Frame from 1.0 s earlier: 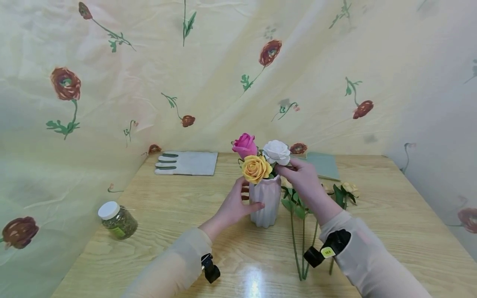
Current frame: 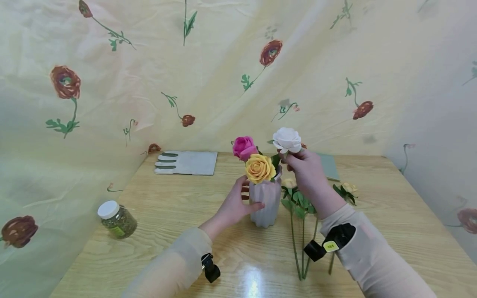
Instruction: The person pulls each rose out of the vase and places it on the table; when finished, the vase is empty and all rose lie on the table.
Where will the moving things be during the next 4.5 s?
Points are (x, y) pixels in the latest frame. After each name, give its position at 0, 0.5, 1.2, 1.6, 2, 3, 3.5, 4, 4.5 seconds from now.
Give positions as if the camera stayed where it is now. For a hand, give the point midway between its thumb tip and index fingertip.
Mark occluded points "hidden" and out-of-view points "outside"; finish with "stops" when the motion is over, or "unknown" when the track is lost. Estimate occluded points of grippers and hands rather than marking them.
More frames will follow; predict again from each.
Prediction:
white rose: (287, 141) (310, 127) (365, 119) (391, 125) (414, 137) (393, 166) (371, 181) (354, 189) (348, 188)
right hand: (288, 152) (307, 137) (353, 129) (375, 133) (398, 142) (390, 174) (373, 192) (361, 199) (354, 198)

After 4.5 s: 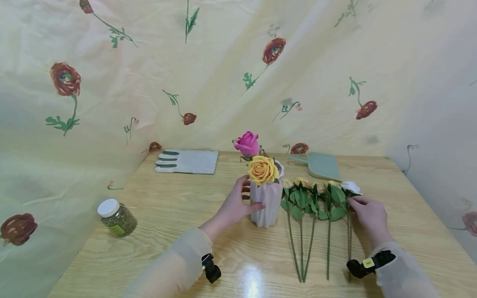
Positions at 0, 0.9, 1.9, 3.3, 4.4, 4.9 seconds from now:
large yellow rose: (263, 171) (263, 171) (262, 170) (290, 136) (390, 109) (429, 123)
right hand: (356, 199) (335, 175) (279, 183) (292, 144) (376, 122) (411, 133)

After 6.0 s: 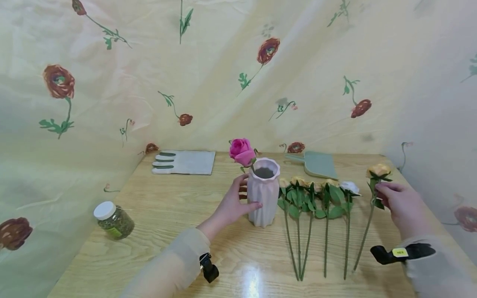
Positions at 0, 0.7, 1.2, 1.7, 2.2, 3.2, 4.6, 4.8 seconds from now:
large yellow rose: (379, 172) (368, 187) (368, 190) stops
pink rose: (242, 151) (242, 151) (242, 151) (242, 151) (242, 151) (242, 151) (253, 140) (265, 130)
right hand: (382, 183) (372, 196) (373, 200) (376, 196) (365, 183) (283, 163) (265, 161) (272, 151)

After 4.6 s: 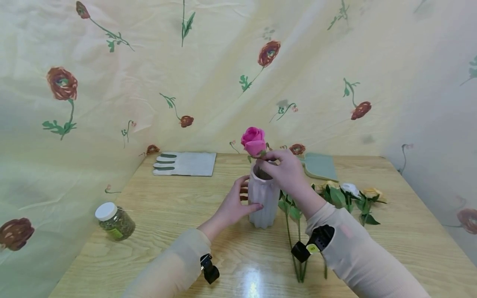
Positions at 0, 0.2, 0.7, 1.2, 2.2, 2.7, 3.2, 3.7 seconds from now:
pink rose: (254, 142) (266, 131) (308, 109) (368, 100) (428, 127) (418, 156) (408, 175) (396, 191)
right hand: (265, 162) (273, 152) (302, 131) (348, 120) (412, 140) (410, 165) (405, 186) (394, 202)

